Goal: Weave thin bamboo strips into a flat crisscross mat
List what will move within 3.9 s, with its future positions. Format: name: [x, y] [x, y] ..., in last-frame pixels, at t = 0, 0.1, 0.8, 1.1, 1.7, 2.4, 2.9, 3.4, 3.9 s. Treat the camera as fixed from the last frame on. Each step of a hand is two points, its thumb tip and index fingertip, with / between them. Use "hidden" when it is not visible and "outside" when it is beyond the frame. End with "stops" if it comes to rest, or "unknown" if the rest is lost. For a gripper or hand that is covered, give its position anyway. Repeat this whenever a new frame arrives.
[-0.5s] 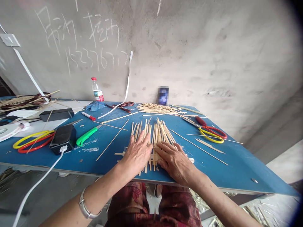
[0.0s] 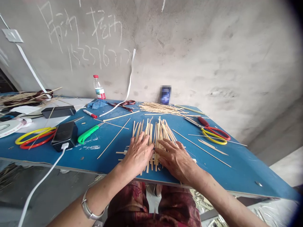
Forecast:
left hand: [150, 149]/[152, 147] [151, 149]/[153, 146] [146, 153]/[151, 149] [130, 156]/[134, 147] [130, 172]/[134, 160] [133, 161]/[138, 150] [134, 158]/[138, 148] [132, 159]/[134, 143] [120, 152]/[125, 148]
right hand: [161, 156]/[154, 149] [159, 156]/[154, 151] [159, 157]/[155, 152] [159, 157]/[156, 156] [160, 158]/[153, 153] [161, 157]/[153, 151] [177, 151]/[173, 148] [178, 153]/[173, 147] [190, 153]/[183, 146]

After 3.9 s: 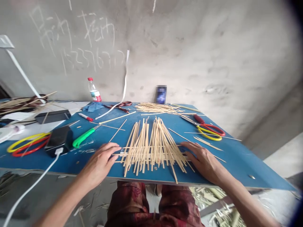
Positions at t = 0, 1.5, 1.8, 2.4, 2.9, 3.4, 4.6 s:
left hand: [118, 154]/[123, 150] [119, 153]/[117, 159] [120, 153]/[116, 160] [129, 152]/[131, 149] [162, 160]/[162, 152] [158, 154]/[160, 148] [149, 150]/[153, 148]
right hand: [187, 151]/[180, 145] [175, 156]/[172, 159] [173, 158]/[171, 160] [174, 151]/[169, 150] [174, 151]/[170, 151] [175, 152]/[170, 151] [174, 152]/[168, 147]

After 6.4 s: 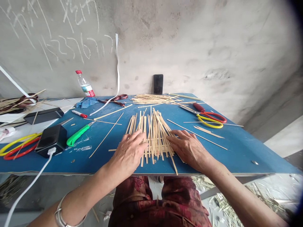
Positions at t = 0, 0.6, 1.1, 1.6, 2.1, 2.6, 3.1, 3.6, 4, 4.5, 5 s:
left hand: [139, 147]/[147, 147] [142, 162]/[141, 158] [139, 162]/[140, 160] [139, 163]/[142, 159] [134, 156]/[135, 145] [134, 157]/[134, 145] [135, 157]/[133, 145] [128, 154]/[133, 147] [123, 154]/[132, 147] [139, 154]/[141, 143] [164, 148]/[163, 141]
right hand: [173, 143]/[166, 140] [163, 145]/[158, 148] [150, 140]/[147, 142] [148, 139]/[149, 143] [147, 144]/[147, 145] [147, 142]/[145, 143] [143, 144]/[140, 143] [163, 132]/[159, 133] [169, 139]/[164, 140] [171, 138]/[169, 143] [172, 140]/[169, 143]

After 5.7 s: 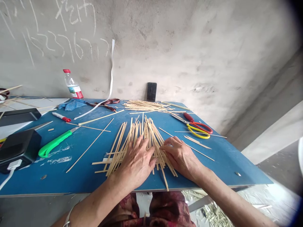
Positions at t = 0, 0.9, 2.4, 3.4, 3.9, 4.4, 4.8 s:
partly woven bamboo strip mat: [142, 147] [141, 147] [141, 144] [141, 145] [137, 148] stops
left hand: [154, 156]/[156, 149] [153, 156]/[156, 149] [156, 154]/[151, 145] [137, 146]/[138, 139] [127, 152]/[132, 144] [120, 145]/[124, 148] [116, 143]/[120, 147]
right hand: [166, 150]/[163, 155] [164, 148]/[162, 148] [156, 142]/[152, 144] [158, 142]/[149, 140] [150, 147]/[139, 147] [138, 145]/[127, 144] [135, 142]/[124, 144]

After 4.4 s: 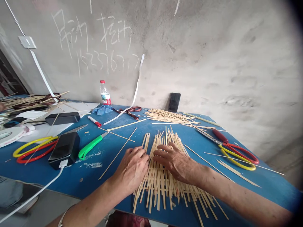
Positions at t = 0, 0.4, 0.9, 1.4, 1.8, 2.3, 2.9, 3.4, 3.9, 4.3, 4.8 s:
left hand: [146, 160]/[149, 164] [142, 156]/[145, 161] [144, 158]/[145, 162] [147, 162]/[147, 166] [143, 160]/[145, 162] [143, 160]/[147, 161] [145, 161]/[147, 162] [131, 163]/[140, 160] [135, 171]/[144, 164] [132, 202]/[140, 177] [130, 211]/[139, 182]
right hand: [164, 164]/[152, 160] [162, 160]/[149, 159] [162, 161]/[156, 164] [163, 159]/[157, 164] [159, 160]/[155, 163] [164, 160]/[155, 161] [163, 160]/[154, 162] [162, 160]/[152, 162] [171, 163]/[155, 162] [148, 155]/[148, 157] [144, 159]/[150, 161]

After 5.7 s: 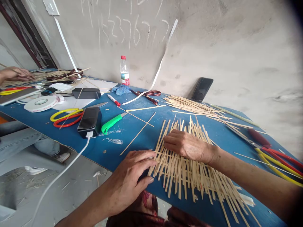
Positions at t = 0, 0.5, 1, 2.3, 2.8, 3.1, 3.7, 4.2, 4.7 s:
partly woven bamboo strip mat: [186, 156] [186, 157] [192, 159] [188, 156] [190, 157] stops
left hand: [149, 177]/[159, 164] [149, 182]/[158, 166] [157, 178]/[163, 162] [207, 185]/[197, 162] [203, 179]/[197, 160] [181, 164]/[184, 153] [168, 157]/[178, 152] [161, 154]/[176, 155] [163, 142]/[169, 146]
right hand: [166, 147]/[172, 152] [168, 146]/[168, 148] [248, 176]/[230, 168] [205, 156]/[195, 151] [206, 153]/[193, 148] [205, 163]/[188, 156] [203, 165]/[189, 159] [204, 163]/[190, 160] [202, 163]/[192, 161]

